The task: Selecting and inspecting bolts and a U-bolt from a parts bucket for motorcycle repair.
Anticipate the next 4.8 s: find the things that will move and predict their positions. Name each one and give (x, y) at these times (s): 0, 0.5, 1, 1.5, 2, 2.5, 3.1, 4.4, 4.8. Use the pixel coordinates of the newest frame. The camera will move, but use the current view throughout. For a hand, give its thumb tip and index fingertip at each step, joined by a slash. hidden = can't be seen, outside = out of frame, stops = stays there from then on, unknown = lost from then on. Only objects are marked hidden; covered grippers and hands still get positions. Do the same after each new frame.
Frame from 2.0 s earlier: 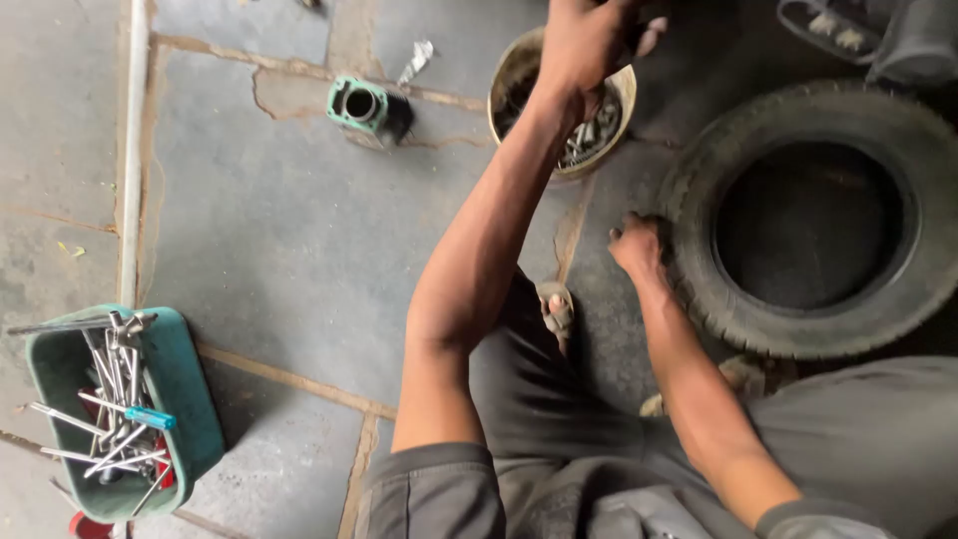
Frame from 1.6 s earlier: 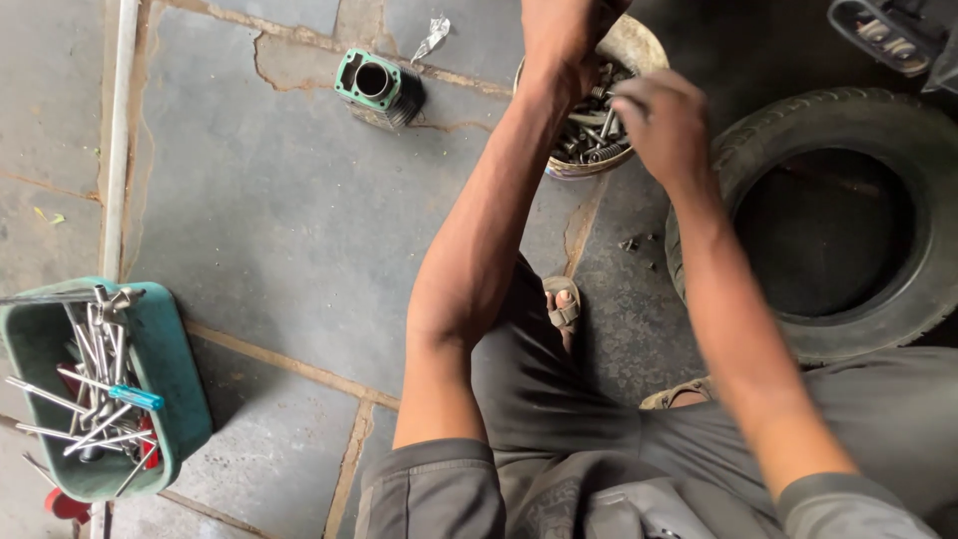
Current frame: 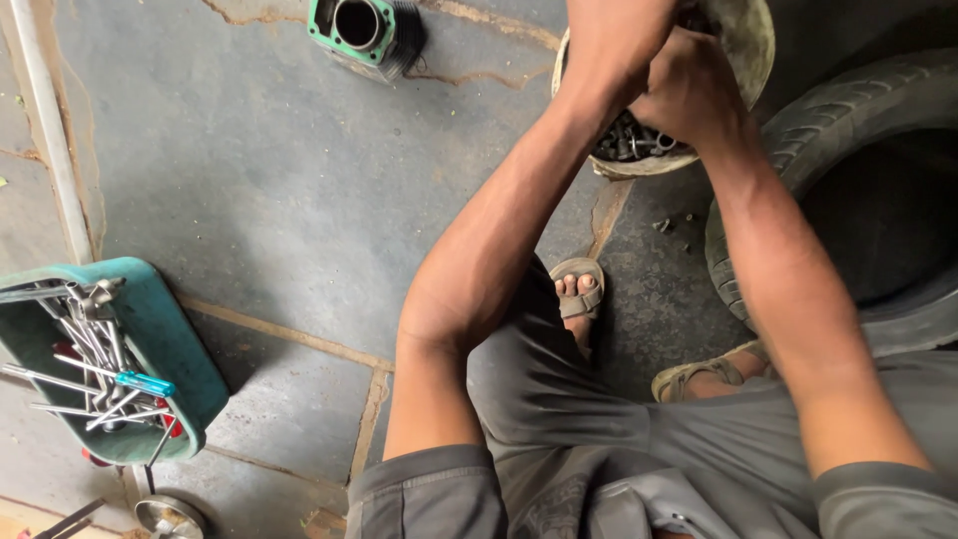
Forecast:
right hand: (613, 77)/(634, 66) (623, 143)/(630, 118) (620, 129)/(619, 131) (722, 123)/(719, 89) outside outside unknown

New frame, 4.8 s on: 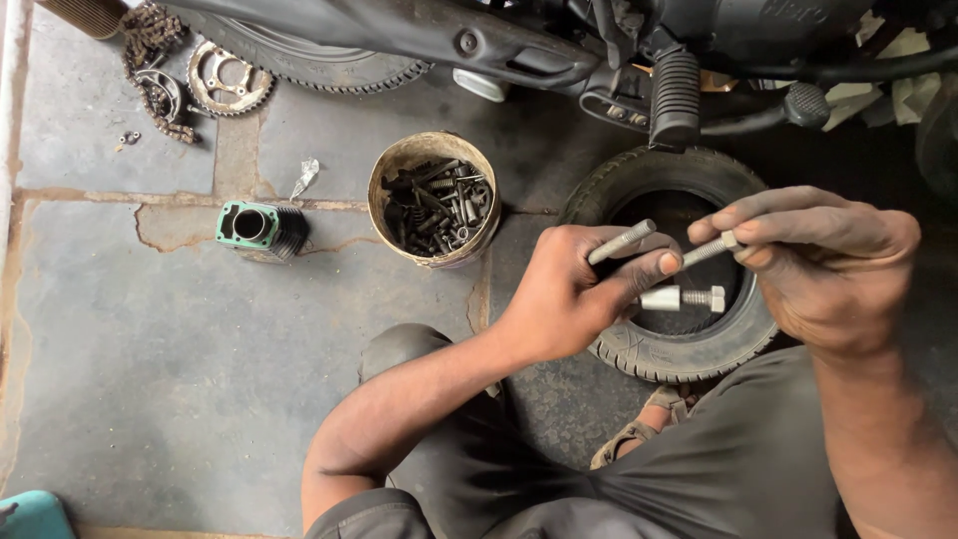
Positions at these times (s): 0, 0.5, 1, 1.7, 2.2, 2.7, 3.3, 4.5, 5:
threaded steel U-bolt: (621, 247) (623, 250) (616, 247) (623, 255) (624, 244) (625, 236) (633, 270) (636, 280) (636, 283)
long hex-head bolt: (693, 298) (693, 299) (688, 298) (678, 290) (666, 288) (671, 310) (642, 329) (638, 342) (640, 342)
silver spacer sleeve: (660, 298) (661, 299) (655, 298) (649, 293) (636, 290) (640, 306) (617, 325) stops
left hand: (671, 265)/(679, 259) (670, 268)/(676, 262) (666, 266)/(678, 258) (662, 260)/(658, 241) (651, 256)/(653, 234) (646, 266)/(655, 237) (633, 287)/(640, 259) (623, 296)/(635, 271) (630, 295)/(636, 279)
right hand: (747, 248)/(750, 232) (726, 251)/(736, 227) (731, 251)/(734, 228) (700, 249)/(710, 219) (705, 237)/(715, 213) (717, 237)/(715, 211) (706, 254)/(709, 235) (677, 265)/(687, 261) (671, 280)/(691, 269)

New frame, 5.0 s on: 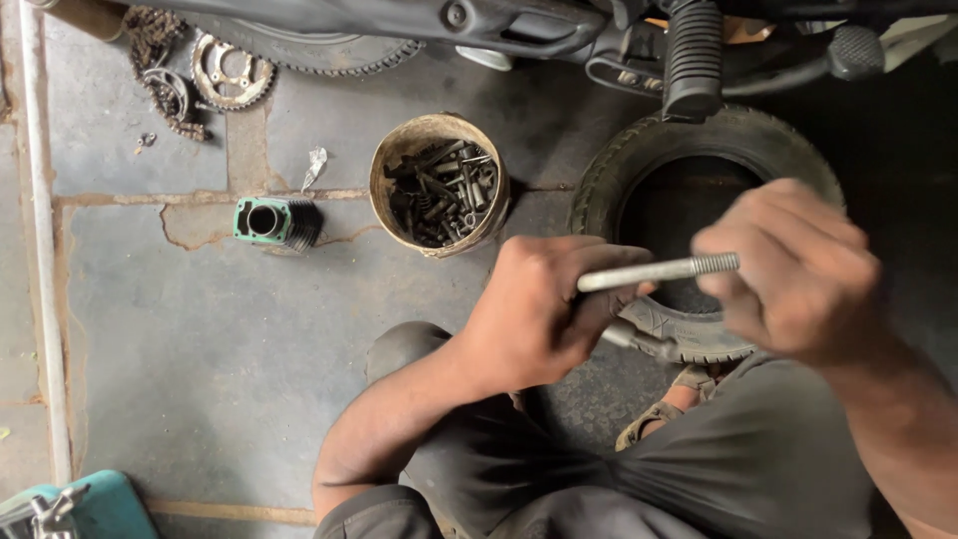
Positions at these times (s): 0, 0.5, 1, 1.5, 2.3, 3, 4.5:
threaded steel U-bolt: (644, 275) (614, 235) (605, 236) (651, 305) (603, 218) (596, 214) (625, 246)
long hex-head bolt: (648, 343) (639, 349) (628, 368) (628, 342) (628, 302) (626, 300) (626, 312)
silver spacer sleeve: (620, 332) (611, 336) (602, 351) (602, 329) (601, 296) (599, 294) (607, 306)
left hand: (636, 290)/(643, 270) (638, 286)/(644, 280) (645, 304)/(650, 311) (610, 270)/(623, 222) (612, 240)/(618, 233) (612, 237)/(615, 225) (612, 265)/(616, 229)
right hand: (689, 264)/(716, 247) (684, 289)/(704, 251) (687, 306)/(716, 262) (666, 202)/(694, 262) (671, 241)/(662, 216) (682, 213)/(668, 193) (683, 236)/(683, 205)

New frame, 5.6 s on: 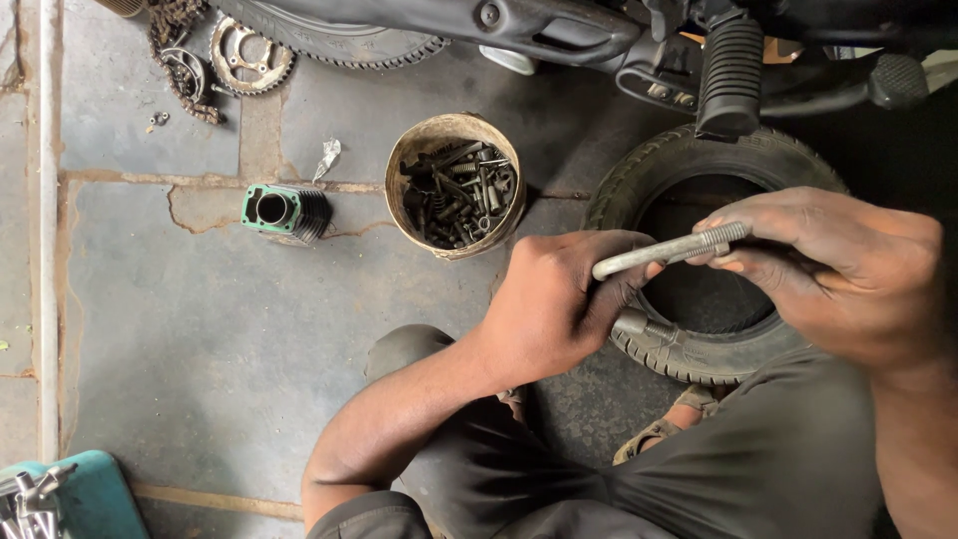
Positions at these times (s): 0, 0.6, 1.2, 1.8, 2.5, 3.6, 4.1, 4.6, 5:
threaded steel U-bolt: (656, 255) (659, 260) (625, 218) (631, 219) (650, 252) (631, 231) (619, 190) (596, 171) (592, 179)
small hex nut: (720, 249) (722, 248) (724, 247) hidden hidden (727, 254) (694, 214) (683, 184) (688, 184)
long hex-head bolt: (656, 329) (657, 335) (663, 342) (656, 368) (662, 346) (621, 318) (603, 293) (602, 276) (607, 276)
silver spacer sleeve: (630, 320) (632, 325) (632, 328) (628, 348) (634, 331) (638, 332) (618, 303) (619, 283) (624, 281)
left hand: (648, 274)/(654, 244) (655, 278)/(658, 254) (658, 263)/(657, 268) (670, 271)/(670, 309) (644, 261)/(657, 264) (646, 241)/(642, 261) (616, 202)/(604, 228) (597, 185)/(599, 214) (596, 189)/(599, 212)
right hand: (713, 251)/(721, 218) (717, 267)/(718, 253) (701, 243)/(717, 234) (708, 329)/(724, 257) (708, 278)/(715, 278) (695, 264)/(717, 243) (674, 211)/(687, 211) (791, 147)/(751, 161) (693, 264)/(706, 257)

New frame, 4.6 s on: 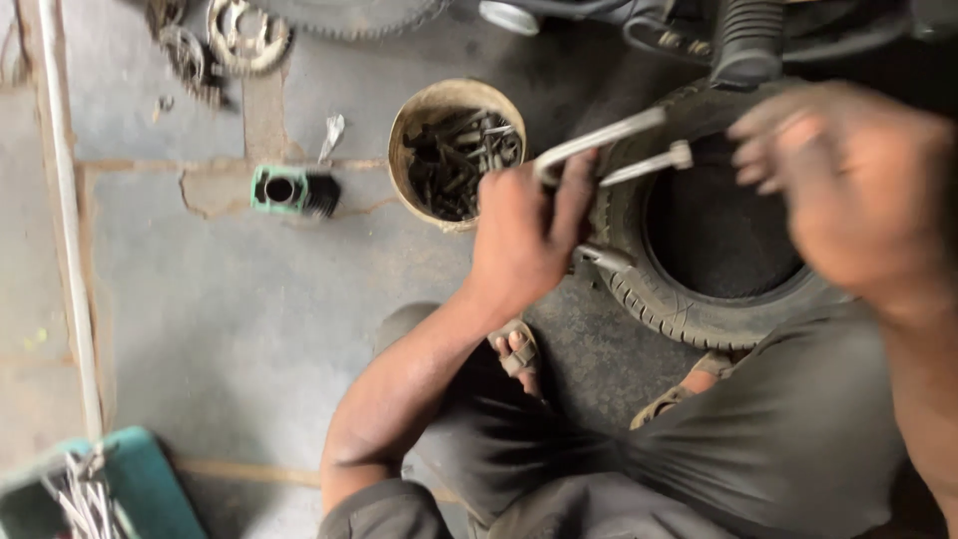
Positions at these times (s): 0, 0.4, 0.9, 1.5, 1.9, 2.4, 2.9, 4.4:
threaded steel U-bolt: (587, 144) (583, 152) (650, 212) (643, 183) (642, 165) (644, 167) (625, 165) (573, 116)
small hex nut: (680, 154) (684, 154) (703, 182) (690, 162) (697, 165) hidden hidden (673, 106)
long hex-head bolt: (596, 255) (601, 254) (607, 248) (613, 242) (617, 238) (629, 256) (624, 276) (644, 182)
silver spacer sleeve: (614, 260) (619, 259) hidden hidden hidden hidden (641, 290) (617, 189)
left hand: (588, 159)/(592, 189) (587, 163)/(591, 187) (631, 171)/(592, 192) (614, 141)/(596, 162) (620, 142)/(601, 163) (633, 151)/(617, 184) (629, 173)/(626, 212) (602, 117)/(626, 163)
right hand: (794, 108)/(753, 126) (694, 237)/(708, 229) (746, 119)/(684, 176) (701, 134)/(680, 189) (716, 131)/(684, 191) (716, 126)/(722, 202) (719, 159)/(741, 190) (631, 202)/(642, 153)

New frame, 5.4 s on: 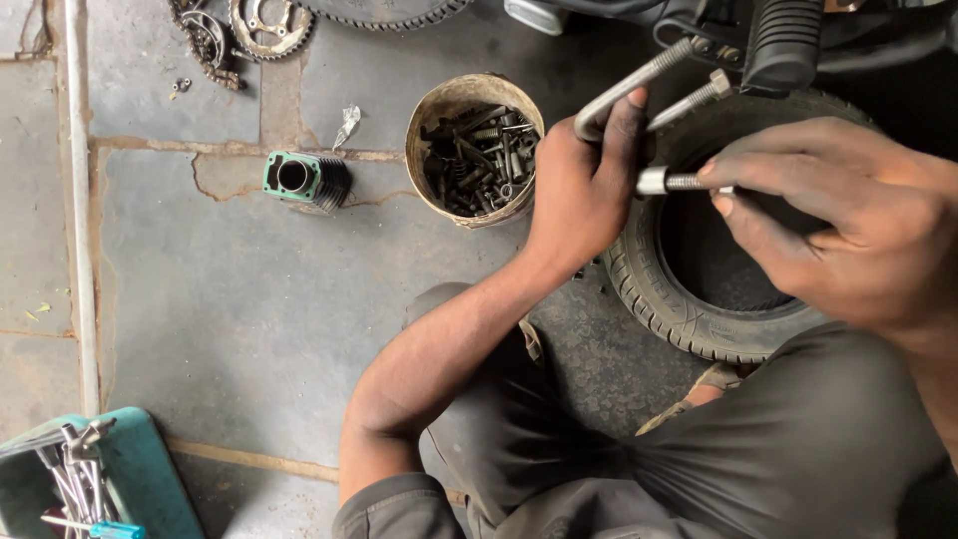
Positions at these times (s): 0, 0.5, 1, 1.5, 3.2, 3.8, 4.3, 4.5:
threaded steel U-bolt: (617, 94) (612, 92) (586, 77) (637, 86) hidden (383, 310) (419, 254) (368, 257)
small hex nut: (720, 82) (705, 71) (679, 56) (697, 68) hidden hidden hidden hidden
long hex-head bolt: (686, 181) (695, 181) (799, 209) (692, 225) hidden hidden hidden hidden
silver spacer sleeve: (651, 181) (666, 184) (646, 155) hidden hidden hidden (538, 314) (538, 314)
left hand: (640, 97)/(647, 140) (646, 102)/(650, 156) (631, 91)/(636, 149) (664, 109)/(664, 137) unknown
right hand: (716, 186)/(716, 163) (689, 185)/(702, 162) (835, 123)/(811, 140) (680, 125)/(655, 168) (563, 272)/(561, 256) (489, 326)/(499, 320) (555, 304)/(544, 300) (572, 312)/(561, 306)

